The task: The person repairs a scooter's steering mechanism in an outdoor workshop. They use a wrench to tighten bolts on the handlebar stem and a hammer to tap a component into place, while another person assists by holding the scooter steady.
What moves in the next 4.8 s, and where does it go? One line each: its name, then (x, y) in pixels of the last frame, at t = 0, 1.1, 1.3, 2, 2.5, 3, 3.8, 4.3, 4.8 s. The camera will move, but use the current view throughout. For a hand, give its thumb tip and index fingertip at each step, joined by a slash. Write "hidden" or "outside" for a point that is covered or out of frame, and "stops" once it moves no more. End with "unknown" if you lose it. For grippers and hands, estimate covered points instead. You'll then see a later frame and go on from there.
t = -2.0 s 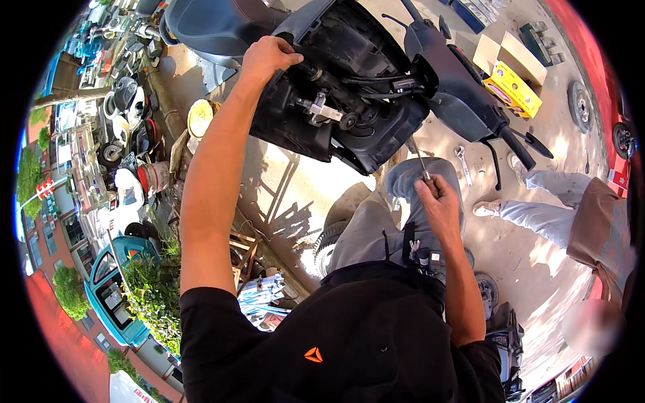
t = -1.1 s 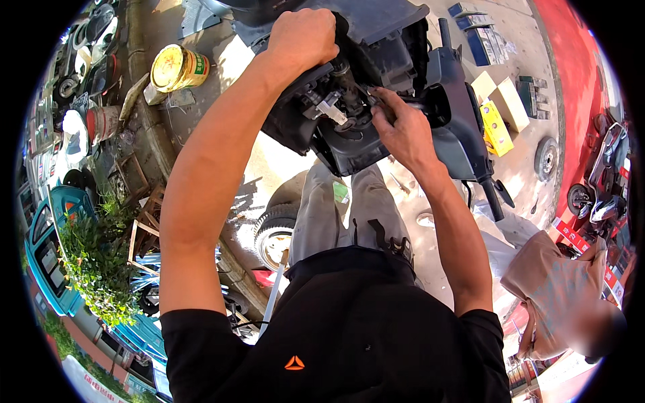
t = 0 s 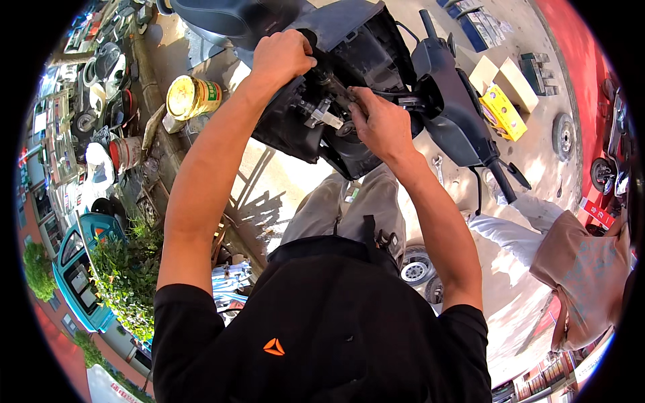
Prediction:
right hand: (356, 108)/(354, 90) (356, 90)/(359, 81) (353, 87)/(354, 77) (357, 98)/(358, 89) (362, 98)/(358, 85) (358, 99)/(355, 87) (354, 90)/(349, 82) (349, 98)/(348, 91) (331, 94)/(338, 86)

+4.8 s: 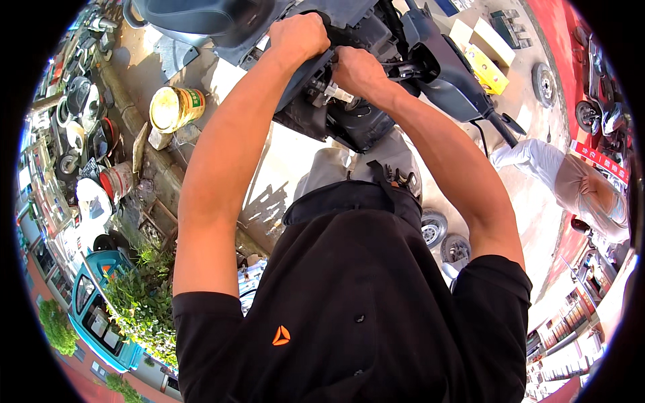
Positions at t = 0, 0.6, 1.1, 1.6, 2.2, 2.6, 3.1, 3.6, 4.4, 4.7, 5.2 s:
dark-handled metal driver tool: (358, 70) (365, 75) (363, 74) (360, 71) (354, 78) (362, 79) (356, 79) (350, 77) (353, 78) (364, 81) (360, 96)
left hand: (314, 39)/(311, 34) (319, 65)/(311, 51) (343, 80)/(354, 88) (346, 70)/(355, 72) (340, 72)/(349, 75) (345, 71)/(356, 76) (342, 70)/(352, 74) (337, 70)/(348, 73) (338, 73)/(349, 77) (346, 73)/(354, 78) (330, 81)/(342, 85)
right hand: (339, 70)/(342, 62) (364, 76)/(358, 63) (364, 77)/(358, 67) (362, 72)/(359, 65) (354, 78)/(352, 71) (359, 82)/(357, 71) (357, 85)/(354, 70) (351, 77)/(348, 67) (354, 80)/(349, 71) (362, 84)/(357, 72) (359, 105)/(362, 83)

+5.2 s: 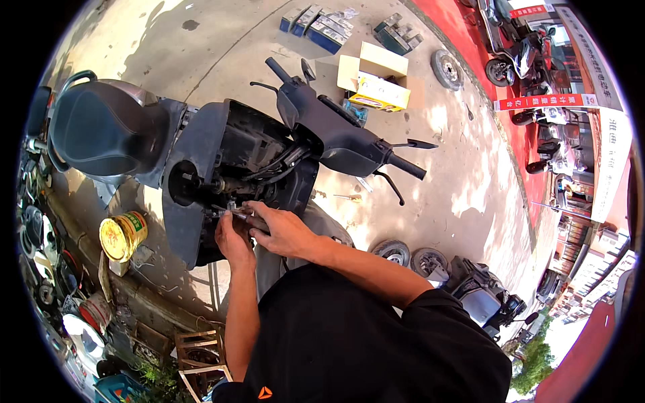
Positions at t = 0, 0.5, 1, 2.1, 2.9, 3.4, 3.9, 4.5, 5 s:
dark-handled metal driver tool: (252, 221) (323, 241) (409, 251) (492, 211) (497, 51) outside outside outside outside
slim metal screwdriver shaft: (233, 212) (300, 223) (360, 228) (424, 153) hidden hidden hidden hidden outside
left hand: (226, 210)/(238, 209) (314, 228)/(320, 230) (362, 236)/(355, 228) (430, 151)/(415, 147) (443, 47)/(439, 48) outside outside outside outside
right hand: (254, 231)/(250, 206) (322, 253)/(323, 233) (409, 255)/(409, 246) (491, 207)/(488, 209) (496, 49)/(493, 49) (477, 30)/(476, 32) outside outside outside

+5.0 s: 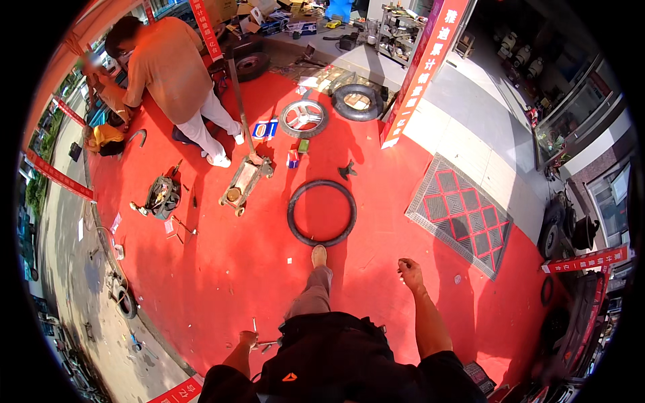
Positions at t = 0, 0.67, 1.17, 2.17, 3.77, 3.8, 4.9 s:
dark-handled metal driver tool: (405, 265) (386, 112) (373, 58) (400, 42) outside outside (380, 13)
slim metal screwdriver shaft: (254, 327) hidden hidden hidden (352, 14) (357, 11) outside
left hand: (259, 331)/(258, 335) (297, 129)/(295, 131) (306, 102)/(303, 105) (330, 40)/(326, 41) (350, 12)/(349, 14) (355, 9)/(354, 10) outside
right hand: (397, 264)/(396, 264) (398, 144)/(397, 148) (373, 56)/(373, 59) (398, 39)/(398, 43) outside outside (382, 12)/(380, 14)

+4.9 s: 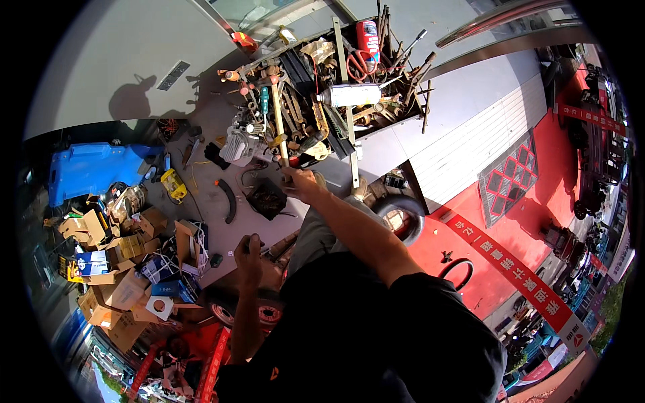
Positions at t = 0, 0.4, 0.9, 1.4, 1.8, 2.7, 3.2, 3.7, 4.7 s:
dark-handled metal driver tool: (289, 179) (309, 169) (337, 156) (357, 177) (367, 182) (385, 194) (378, 183) (381, 187) (346, 143)
slim metal screwdriver shaft: (248, 245) (258, 239) (272, 230) (240, 171) (250, 159) (257, 194) (268, 209) (279, 224) (253, 184)
wooden-handled hammer: (279, 121) (288, 107) (299, 112) (304, 118) stops
left hand: (255, 238)/(260, 245) (255, 262)/(258, 270) (280, 217)/(270, 214) (246, 163)/(241, 159) (260, 152)/(255, 146) (258, 199)/(253, 188) (272, 246)/(266, 238) (281, 229)/(275, 222) (257, 181)/(253, 174)
right hand: (283, 169)/(286, 175) (290, 136)/(285, 144) (323, 151)/(322, 150) (351, 176)/(350, 171) (389, 201)/(389, 199) (384, 189)/(383, 186) (373, 175)/(372, 171) (377, 178)/(377, 174) (335, 146)/(341, 141)

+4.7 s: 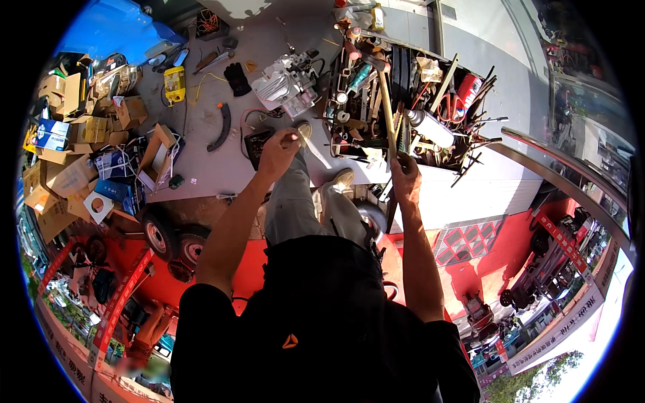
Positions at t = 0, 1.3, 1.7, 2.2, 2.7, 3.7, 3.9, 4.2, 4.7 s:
dark-handled metal driver tool: (403, 163) (388, 189) (337, 234) (296, 267) hidden hidden (303, 285) (313, 306) (331, 332)
slim metal screwdriver shaft: (291, 142) (277, 131) hidden hidden hidden hidden hidden hidden hidden
wooden-handled hammer: (386, 109) (386, 109) (386, 109) (375, 115) (415, 186) (417, 309) (414, 287) (404, 276) (400, 329)
left hand: (298, 143)/(296, 132) (281, 137)/(281, 128) (318, 142)/(320, 133) (392, 110)/(382, 113) (452, 173)/(439, 176) (420, 295)/(416, 296) (416, 276)/(415, 275) (404, 267)/(404, 269) (403, 324)/(402, 320)
right hand: (394, 161)/(397, 157) (376, 184)/(377, 184) (362, 236)/(360, 233) (297, 271)/(294, 268) (285, 253)/(283, 249) (286, 274)/(283, 271) (305, 286)/(303, 282) (314, 308)/(313, 305) (335, 332)/(333, 329)

